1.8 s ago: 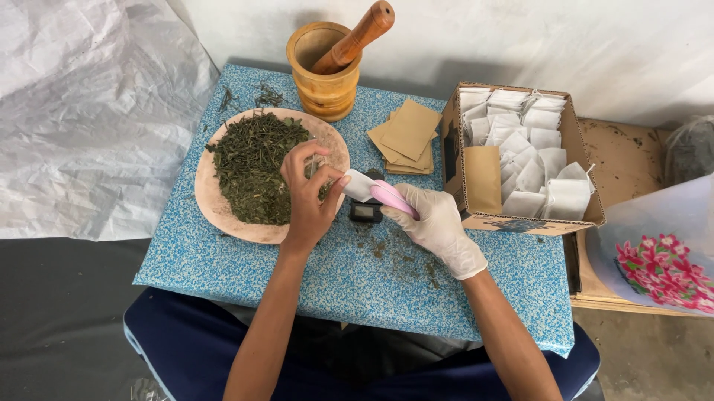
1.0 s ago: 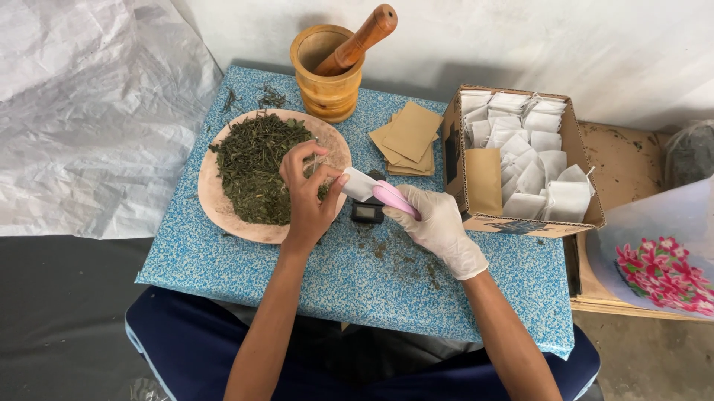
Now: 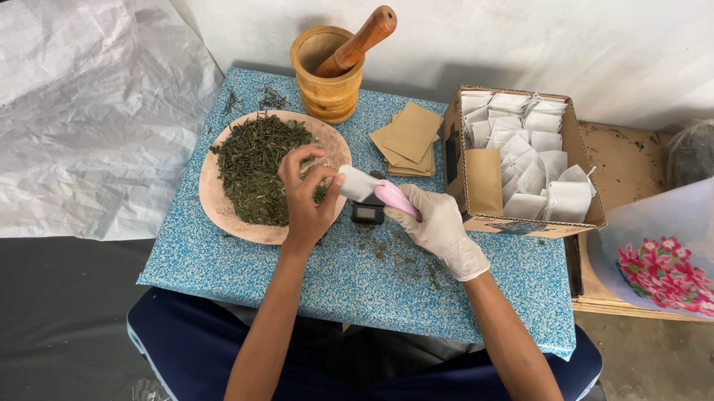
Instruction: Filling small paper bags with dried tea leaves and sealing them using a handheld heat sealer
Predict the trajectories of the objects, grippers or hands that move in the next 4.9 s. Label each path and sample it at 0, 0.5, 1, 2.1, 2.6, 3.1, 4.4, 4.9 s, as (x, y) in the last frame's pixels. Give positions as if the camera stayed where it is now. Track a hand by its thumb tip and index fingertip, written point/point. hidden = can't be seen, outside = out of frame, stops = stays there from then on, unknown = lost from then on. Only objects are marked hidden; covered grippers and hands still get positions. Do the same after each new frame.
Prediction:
white paper tea bag: (357, 184) (357, 189) (369, 209) (374, 192) (372, 193) (372, 188) (374, 204) (374, 203)
left hand: (343, 174)/(338, 183) (343, 177)/(346, 183) (369, 190)/(369, 192) (327, 359)/(383, 316) unknown

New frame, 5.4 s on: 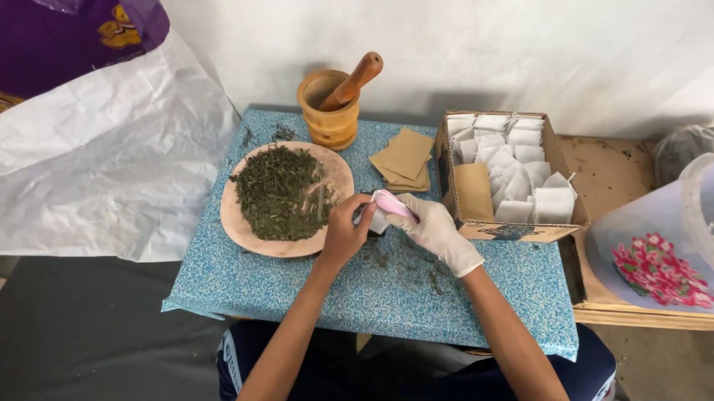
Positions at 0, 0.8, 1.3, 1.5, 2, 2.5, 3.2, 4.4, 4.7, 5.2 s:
white paper tea bag: (377, 218) (374, 205) (373, 213) (373, 216) (371, 215) (370, 212) (370, 210) (369, 206) (376, 203) (383, 197)
left hand: (374, 203)/(379, 208) (363, 196)/(366, 202) (370, 204)/(372, 210) (370, 203)/(372, 209) (369, 201)/(367, 210) (367, 200)/(365, 209) (365, 197)/(362, 205) (363, 194)/(360, 203) (371, 191)/(366, 201) (381, 186)/(375, 191)
right hand: (384, 216)/(389, 204) (376, 224)/(388, 192) (375, 223)/(384, 200) (376, 222)/(384, 199) (381, 220)/(385, 207) (382, 219)/(388, 207) (382, 219)/(388, 207) (383, 218)/(389, 207) (392, 212)/(398, 203) (394, 205)/(399, 199)

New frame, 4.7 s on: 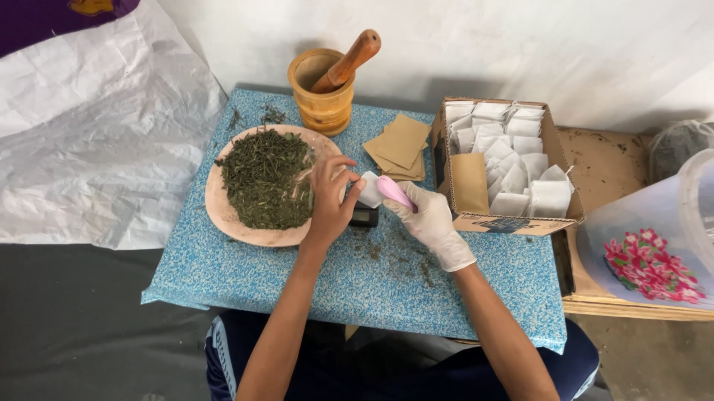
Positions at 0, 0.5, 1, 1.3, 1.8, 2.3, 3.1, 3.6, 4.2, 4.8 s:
white paper tea bag: (369, 190) (377, 185) (372, 186) (368, 180) (367, 178) (365, 177) (363, 175) (362, 175) (365, 192) (371, 192)
left hand: (364, 178)/(358, 189) (374, 173)/(369, 178) (375, 174)/(364, 181) (371, 170)/(357, 179) (367, 168)/(356, 178) (366, 168)/(353, 178) (362, 167)/(350, 177) (360, 167)/(347, 178) (370, 179)/(364, 184) (372, 176)/(372, 179)
right hand: (385, 201)/(391, 192) (387, 194)/(393, 187) (385, 195)/(392, 189) (380, 197)/(387, 190) (381, 198)/(388, 191) (381, 200)/(388, 193) (379, 202)/(386, 193) (378, 203)/(387, 192) (374, 204)/(390, 181) (377, 197)/(387, 177)

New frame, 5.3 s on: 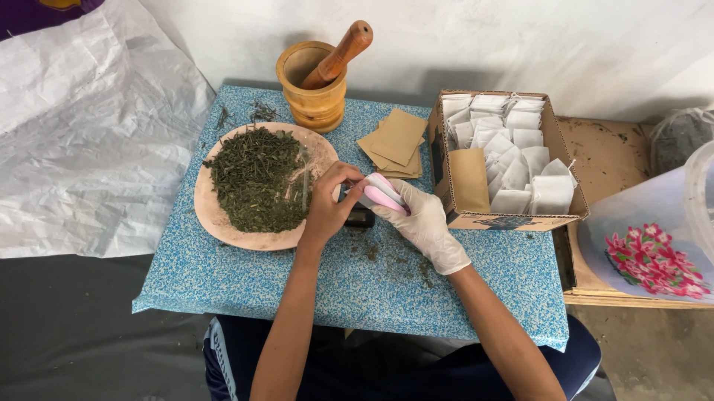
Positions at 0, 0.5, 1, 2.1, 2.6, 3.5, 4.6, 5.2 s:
pink handheld heat sealer: (386, 195) (388, 194) (386, 197) (361, 160) (353, 173) (384, 191) stops
white paper tea bag: (364, 195) (365, 195) (357, 194) (332, 175) (326, 180) (363, 194) stops
left hand: (368, 180)/(367, 183) (365, 178)/(371, 184) (381, 194)/(378, 181) (307, 167)/(317, 158) (329, 167)/(330, 158) (369, 184)/(367, 171) (369, 181)/(364, 190) (367, 179)/(361, 188)
right hand: (367, 208)/(380, 179) (373, 203)/(382, 181) (375, 207)/(379, 186) (455, 159)/(445, 151) (365, 196)/(380, 154) (374, 206)/(384, 186) (377, 202)/(387, 196) (376, 203)/(387, 197)

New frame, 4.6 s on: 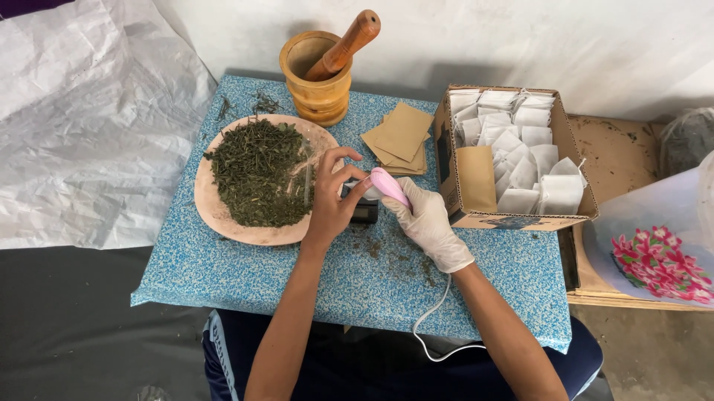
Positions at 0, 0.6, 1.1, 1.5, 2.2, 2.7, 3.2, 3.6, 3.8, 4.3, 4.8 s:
pink handheld heat sealer: (390, 188) (389, 189) (390, 191) (388, 190) (388, 191) (387, 192) (387, 192) (386, 193) (386, 193) (400, 182) (423, 182)
white paper tea bag: (369, 189) (367, 189) (368, 185) (365, 184) (361, 181) (357, 177) (356, 175) (354, 173) (352, 171) (336, 165) (380, 199)
left hand: (372, 176)/(367, 185) (370, 175)/(363, 184) (366, 173)/(360, 182) (363, 171)/(356, 180) (358, 168)/(353, 177) (354, 165)/(348, 173) (350, 163)/(345, 174) (345, 161)/(341, 172) (343, 160)/(338, 170) (319, 156)/(328, 162) (382, 185)/(386, 197)
right hand: (380, 198)/(390, 192) (379, 199)/(390, 193) (381, 199)/(392, 195) (377, 199)/(389, 197) (376, 201)/(390, 199) (375, 202)/(389, 199) (376, 203)/(389, 199) (375, 203)/(388, 198) (374, 203)/(387, 198) (394, 194)/(396, 184) (386, 192)/(403, 175)

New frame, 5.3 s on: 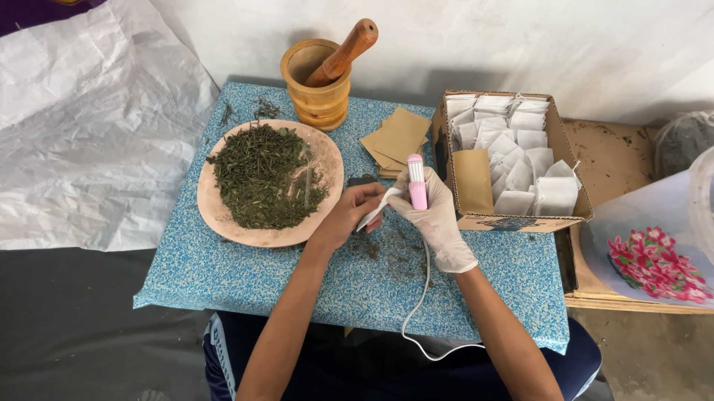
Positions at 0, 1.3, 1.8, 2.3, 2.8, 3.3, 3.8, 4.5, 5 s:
pink handheld heat sealer: (417, 186) (427, 179) (416, 183) (432, 178) (421, 171) (414, 175) (406, 182) (397, 189) (392, 190)
white paper tea bag: (377, 208) (387, 196) (383, 197) (390, 197) (384, 192) (382, 190) (378, 190) (376, 192) (370, 190)
left hand: (384, 195)/(391, 204) (383, 185)/(384, 193) (385, 187)/(383, 181) (393, 195)/(390, 189) (376, 181)/(379, 185) (370, 178)/(375, 183) (369, 179)/(373, 186) (373, 176)/(377, 181) (371, 176)/(378, 175)
right hand: (388, 198)/(402, 179) (402, 185)/(410, 169) (392, 190)/(401, 173) (402, 182)/(412, 166) (420, 182)/(410, 169) (410, 181)/(406, 170) (389, 195)/(402, 164) (375, 203)/(389, 180) (374, 199)/(386, 184)

